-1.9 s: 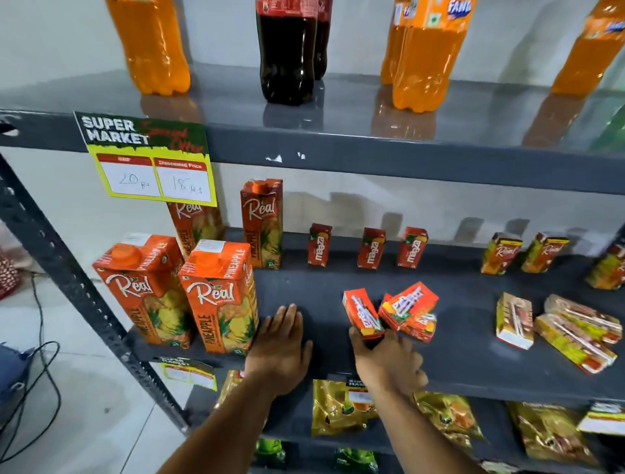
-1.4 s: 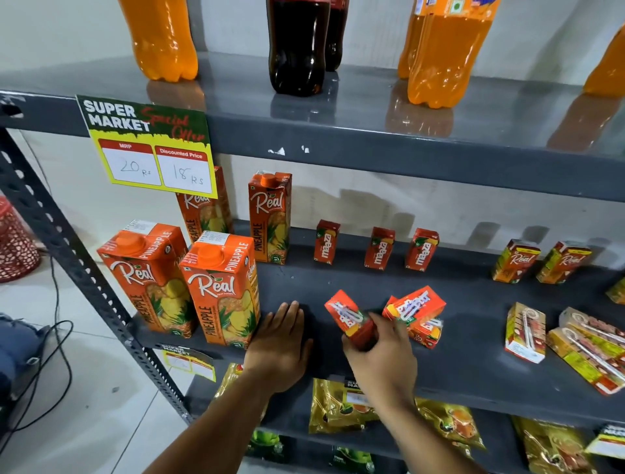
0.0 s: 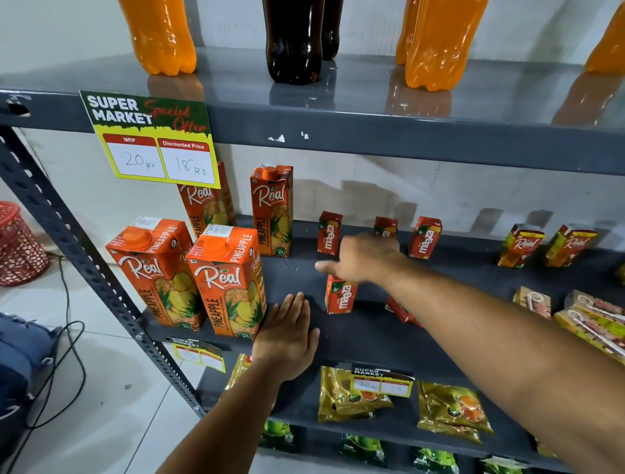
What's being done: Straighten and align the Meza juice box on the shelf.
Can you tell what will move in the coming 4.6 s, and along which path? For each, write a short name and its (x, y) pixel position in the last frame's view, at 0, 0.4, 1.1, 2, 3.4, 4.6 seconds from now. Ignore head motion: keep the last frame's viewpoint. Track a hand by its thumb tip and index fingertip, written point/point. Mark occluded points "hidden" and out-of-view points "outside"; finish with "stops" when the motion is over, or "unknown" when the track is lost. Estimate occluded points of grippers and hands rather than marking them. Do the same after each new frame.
small red Maaza juice box: hidden (418, 295) (448, 280) (455, 292) stops
small red Maaza juice box: (400, 312) (400, 312) (400, 312) (400, 312) (407, 298) (405, 287)
left hand: (315, 325)/(304, 295) (316, 324)/(304, 293) (316, 326)/(303, 297) (315, 327)/(302, 302) (316, 326)/(303, 298) (324, 334)/(311, 311)
right hand: (315, 264)/(352, 265) (444, 315)/(413, 272) (443, 274)/(459, 252) (468, 275)/(444, 268) (408, 300)/(406, 276) (488, 250)/(497, 225)

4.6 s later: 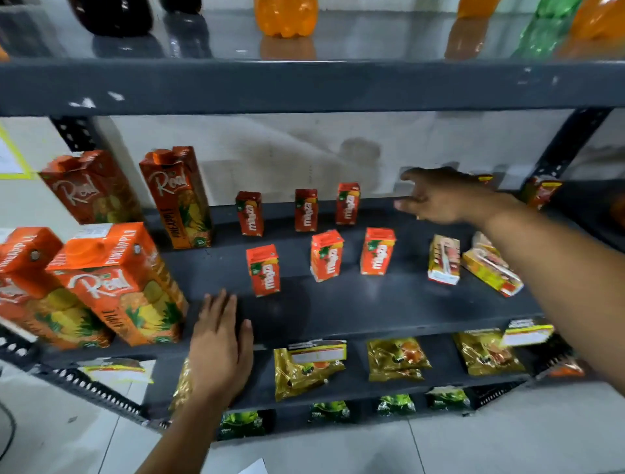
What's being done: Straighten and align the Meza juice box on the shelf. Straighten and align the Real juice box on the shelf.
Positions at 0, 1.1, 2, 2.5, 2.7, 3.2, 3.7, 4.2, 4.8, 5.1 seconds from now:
small orange Real juice box: (491, 250) (622, 232) outside outside stops
small orange Real juice box: (492, 273) (492, 273) (492, 273) (492, 273) (487, 269) (496, 252) (502, 248) stops
small orange Real juice box: (444, 259) (444, 259) (444, 259) (444, 259) (444, 259) (444, 259) (444, 259) (444, 259) (457, 249) (466, 255)
left hand: (248, 320)/(235, 299) (445, 301)/(407, 274) (445, 300)/(407, 274) (445, 299)/(409, 272) (446, 300)/(409, 273) (447, 300)/(409, 274) (446, 300)/(408, 274) (438, 303)/(410, 272) (441, 303)/(404, 271) (440, 303)/(404, 271)
right hand: (392, 206)/(401, 180) (550, 222)/(533, 218) (537, 228)/(555, 222) (504, 281)/(530, 271) (511, 284)/(524, 270) (514, 238)/(486, 234) (505, 235)/(530, 227) (474, 249)/(452, 227) (449, 249)/(440, 221) (450, 239)/(472, 232)

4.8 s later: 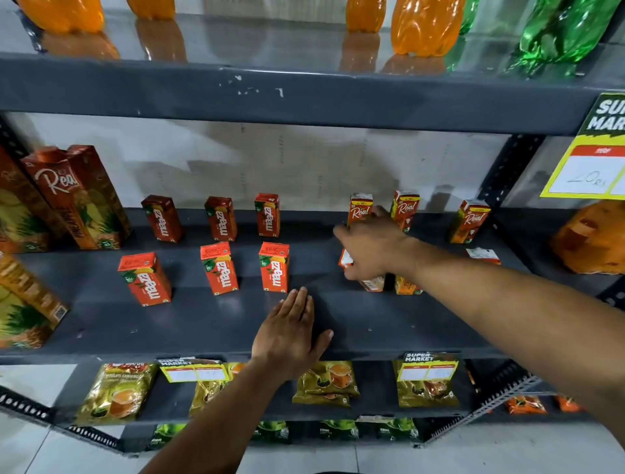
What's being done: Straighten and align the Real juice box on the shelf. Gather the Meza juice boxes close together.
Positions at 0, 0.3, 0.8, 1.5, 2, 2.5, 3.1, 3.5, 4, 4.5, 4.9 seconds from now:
small orange Real juice box: (482, 258) (482, 258) (482, 258) (482, 258) (487, 273) (456, 267) (459, 273) (499, 309) (490, 309) stops
small orange Real juice box: (407, 282) (407, 282) (407, 282) (407, 282) (407, 282) (410, 270) (421, 277) (461, 310) stops
small orange Real juice box: (363, 272) (369, 278) (370, 281) (369, 272) (370, 273) (384, 270) (394, 275) (431, 309) (429, 310) stops
left hand: (329, 328)/(308, 291) (330, 328)/(308, 290) (330, 329)/(308, 291) (328, 328)/(308, 292) (372, 302)/(354, 267) (396, 297)/(373, 264) (416, 305)/(392, 276) (450, 336)/(422, 302) (449, 336)/(418, 300) (436, 345)/(385, 284) (212, 323)/(184, 303)
right hand: (348, 271)/(347, 240) (350, 260)/(373, 255) (355, 269)/(375, 259) (411, 253)/(378, 221) (474, 306)/(470, 264) (421, 298)/(419, 268) (427, 310)/(427, 276) (464, 343)/(465, 322) (465, 344)/(466, 317) (529, 361)/(541, 312) (446, 398)/(447, 388)

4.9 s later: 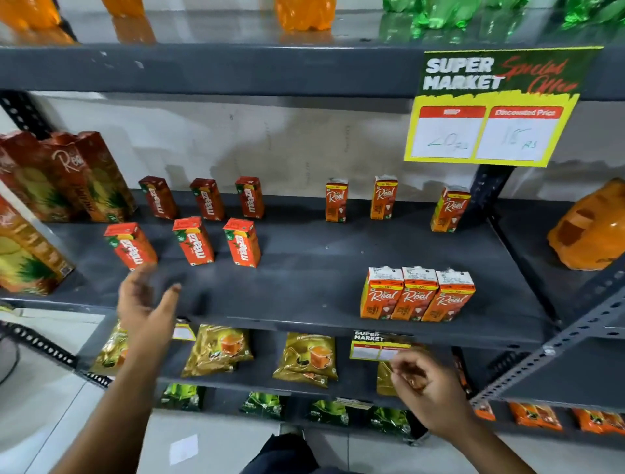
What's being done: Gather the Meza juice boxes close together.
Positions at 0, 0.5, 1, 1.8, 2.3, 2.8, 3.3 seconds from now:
small red Maaza juice box: (131, 245) (131, 245) (141, 243) (180, 244) (149, 275) (147, 274) (143, 273)
small red Maaza juice box: (242, 242) (242, 242) (251, 242) (214, 238) (189, 277) stops
small red Maaza juice box: (193, 240) (193, 240) (193, 240) (192, 242) (161, 275) (159, 275) (156, 276)
left hand: (175, 284)/(151, 264) (138, 253)/(115, 231) (151, 264)/(142, 240) (179, 264)/(179, 242) (146, 307)/(150, 269) (148, 307)/(148, 268) (139, 309)/(147, 256)
right hand: (386, 377)/(382, 365) (255, 285)/(268, 243) (243, 255)/(257, 237) (207, 268)/(212, 248) (170, 306)/(188, 287) (170, 307)/(179, 288) (165, 313)/(193, 263)

